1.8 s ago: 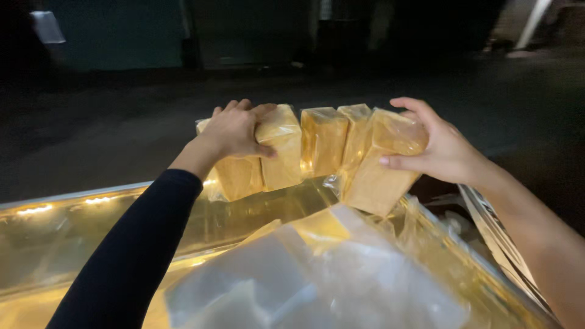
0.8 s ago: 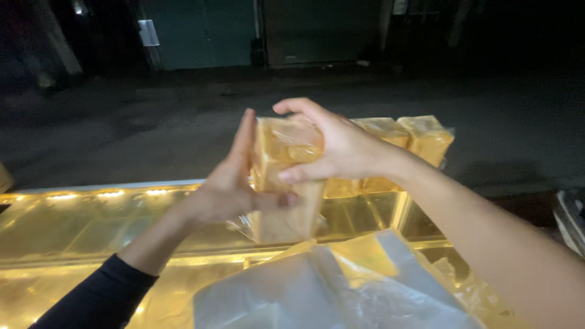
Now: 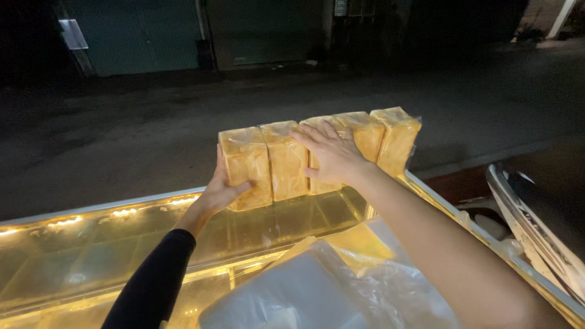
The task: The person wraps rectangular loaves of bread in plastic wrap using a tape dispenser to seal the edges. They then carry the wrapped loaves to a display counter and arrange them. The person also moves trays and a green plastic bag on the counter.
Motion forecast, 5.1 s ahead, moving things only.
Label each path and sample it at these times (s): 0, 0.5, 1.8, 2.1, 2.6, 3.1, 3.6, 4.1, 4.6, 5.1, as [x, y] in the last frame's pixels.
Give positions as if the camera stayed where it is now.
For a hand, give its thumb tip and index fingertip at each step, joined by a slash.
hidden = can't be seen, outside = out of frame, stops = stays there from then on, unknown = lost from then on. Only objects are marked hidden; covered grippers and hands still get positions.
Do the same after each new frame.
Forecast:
wrapped bread loaf: [246, 168] [225, 164] hidden hidden hidden hidden hidden hidden hidden hidden
left hand: [252, 184]/[219, 142] [186, 215]/[162, 172] unknown
right hand: [306, 174]/[294, 131] [245, 179]/[244, 155] unknown

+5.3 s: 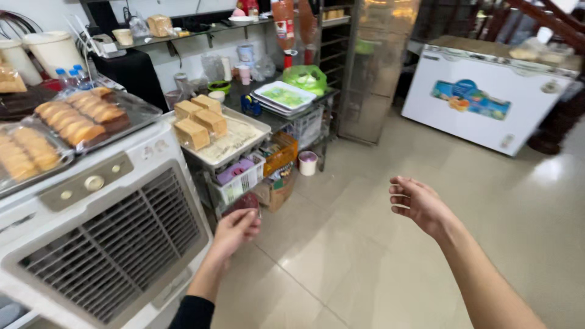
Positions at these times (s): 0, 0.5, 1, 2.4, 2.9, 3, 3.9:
wrapped bread loaf: [192, 134] [192, 134] [192, 134] [184, 113] [187, 102] stops
wrapped bread loaf: [211, 123] [211, 123] [211, 123] [197, 102] [202, 97] stops
wrapped bread loaf: [187, 110] [187, 110] [187, 110] [187, 110] [187, 110] [187, 106] [175, 73]
wrapped bread loaf: [207, 104] [207, 104] [207, 104] [207, 104] [207, 104] [204, 105] [198, 62]
left hand: [252, 213]/[257, 213] [229, 159]/[229, 159] [192, 140]/[179, 144] [197, 118]/[165, 110] [197, 84]/[182, 81] [193, 86]/[179, 87] [187, 59]/[170, 57]
right hand: [400, 179]/[392, 184] [320, 121]/[316, 125] [263, 108]/[260, 114] [207, 115]/[195, 100] [211, 99]/[214, 98] [208, 99]/[212, 98] [202, 62]/[200, 56]

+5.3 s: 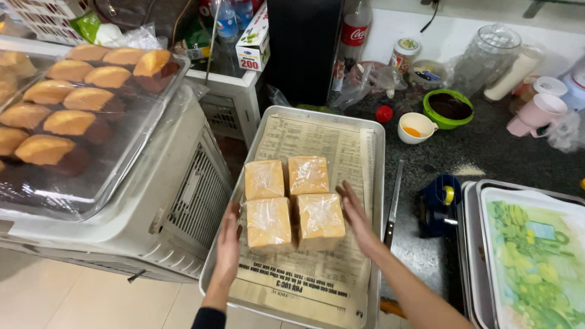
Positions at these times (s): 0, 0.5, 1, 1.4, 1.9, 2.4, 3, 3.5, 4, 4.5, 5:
wrapped bread loaf: [264, 180] [264, 174] outside hidden hidden hidden hidden outside outside outside outside
wrapped bread loaf: [308, 175] [314, 166] [103, 69] outside hidden hidden hidden outside outside outside outside
wrapped bread loaf: [270, 225] [276, 226] [89, 255] outside hidden hidden outside outside outside outside outside
wrapped bread loaf: [320, 220] [326, 218] [196, 217] outside hidden hidden outside outside outside outside outside
left hand: [231, 218]/[229, 205] [235, 213]/[246, 197] outside unknown
right hand: [342, 201]/[345, 181] [350, 199]/[330, 196] [258, 118]/[208, 121] outside unknown

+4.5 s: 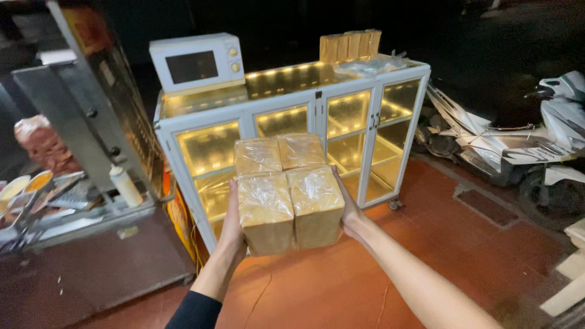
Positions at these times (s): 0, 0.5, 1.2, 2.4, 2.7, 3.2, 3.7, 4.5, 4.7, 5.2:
wrapped bread loaf: [258, 157] [297, 90] [261, 58] [212, 91] [212, 91] [212, 91] [212, 91] [212, 91] [212, 91] [251, 80]
wrapped bread loaf: [302, 151] [334, 77] [294, 39] [178, 137] [178, 137] [178, 137] [178, 137] [178, 137] [178, 137] [288, 55]
wrapped bread loaf: [266, 212] [308, 117] [282, 69] [328, 26] [358, 26] [408, 38] [393, 44] [395, 7] stops
wrapped bread loaf: [316, 205] [345, 109] [307, 61] [358, 21] [408, 16] [442, 30] [410, 43] [404, 6] stops
left hand: [231, 182]/[262, 179] [287, 91]/[302, 97] [264, 49]/[276, 55] [329, 36]/[324, 3] [361, 32]/[357, 2] [411, 44]/[409, 16] [397, 51]/[393, 26] [345, 40]/[339, 24] [311, 40]/[304, 26] [276, 63]/[259, 60]
right hand: [335, 168]/[310, 171] [356, 87]/[337, 96] [307, 43]/[294, 57] [357, 21]/outside [410, 18]/outside [441, 32]/[441, 13] [407, 45]/[405, 32] [355, 26]/[351, 19] [332, 38]/[321, 33] [287, 53]/[284, 38]

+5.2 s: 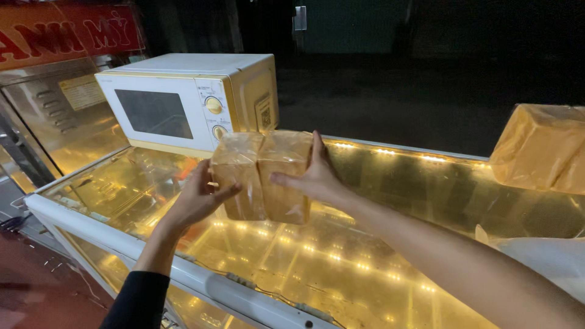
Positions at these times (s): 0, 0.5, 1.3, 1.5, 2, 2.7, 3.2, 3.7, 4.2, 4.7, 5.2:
wrapped bread loaf: [239, 176] [247, 184] [513, 233] [500, 222] [477, 218] hidden hidden hidden hidden hidden hidden
wrapped bread loaf: [287, 176] [294, 183] outside outside [553, 232] hidden hidden hidden hidden hidden hidden
left hand: [237, 189]/[224, 164] [251, 198]/[261, 126] [532, 254]/[582, 159] [523, 248]/[564, 165] [506, 237]/[512, 151] [121, 251]/[108, 214] outside unknown
right hand: [269, 179]/[313, 129] [286, 192]/[301, 125] outside outside [535, 240]/[553, 155] [164, 182]/[182, 177] [9, 321]/[19, 325] outside unknown

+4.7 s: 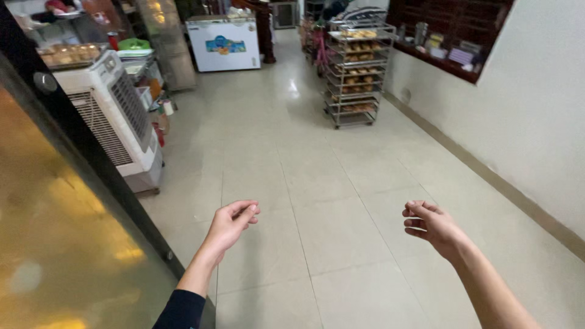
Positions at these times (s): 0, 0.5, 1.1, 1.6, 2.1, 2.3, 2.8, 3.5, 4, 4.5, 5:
metal tray lined with newspaper: hidden [135, 66] [135, 66] [135, 66] [135, 66] [135, 66] [135, 66] [98, 56] [107, 37] [137, 16] [202, 4]
left hand: [254, 208]/[258, 205] [207, 137]/[209, 138] [210, 76]/[211, 78] [177, 57]/[177, 60] [167, 33]/[168, 37] [159, 37]/[159, 40] [138, 61]/[139, 67] [124, 51]/[123, 57] [129, 38]/[124, 43] [133, 23]/[128, 27] [182, 7]/[184, 11]
right hand: [411, 203]/[407, 209] [297, 102]/[297, 108] [269, 63]/[269, 68] [227, 34]/[228, 39] [212, 17]/[212, 22] [196, 14]/[196, 18] [152, 21]/[152, 25] [117, 42]/[117, 50] [127, 21]/[127, 31] [161, 7]/[161, 14] [219, 1]/[219, 6]

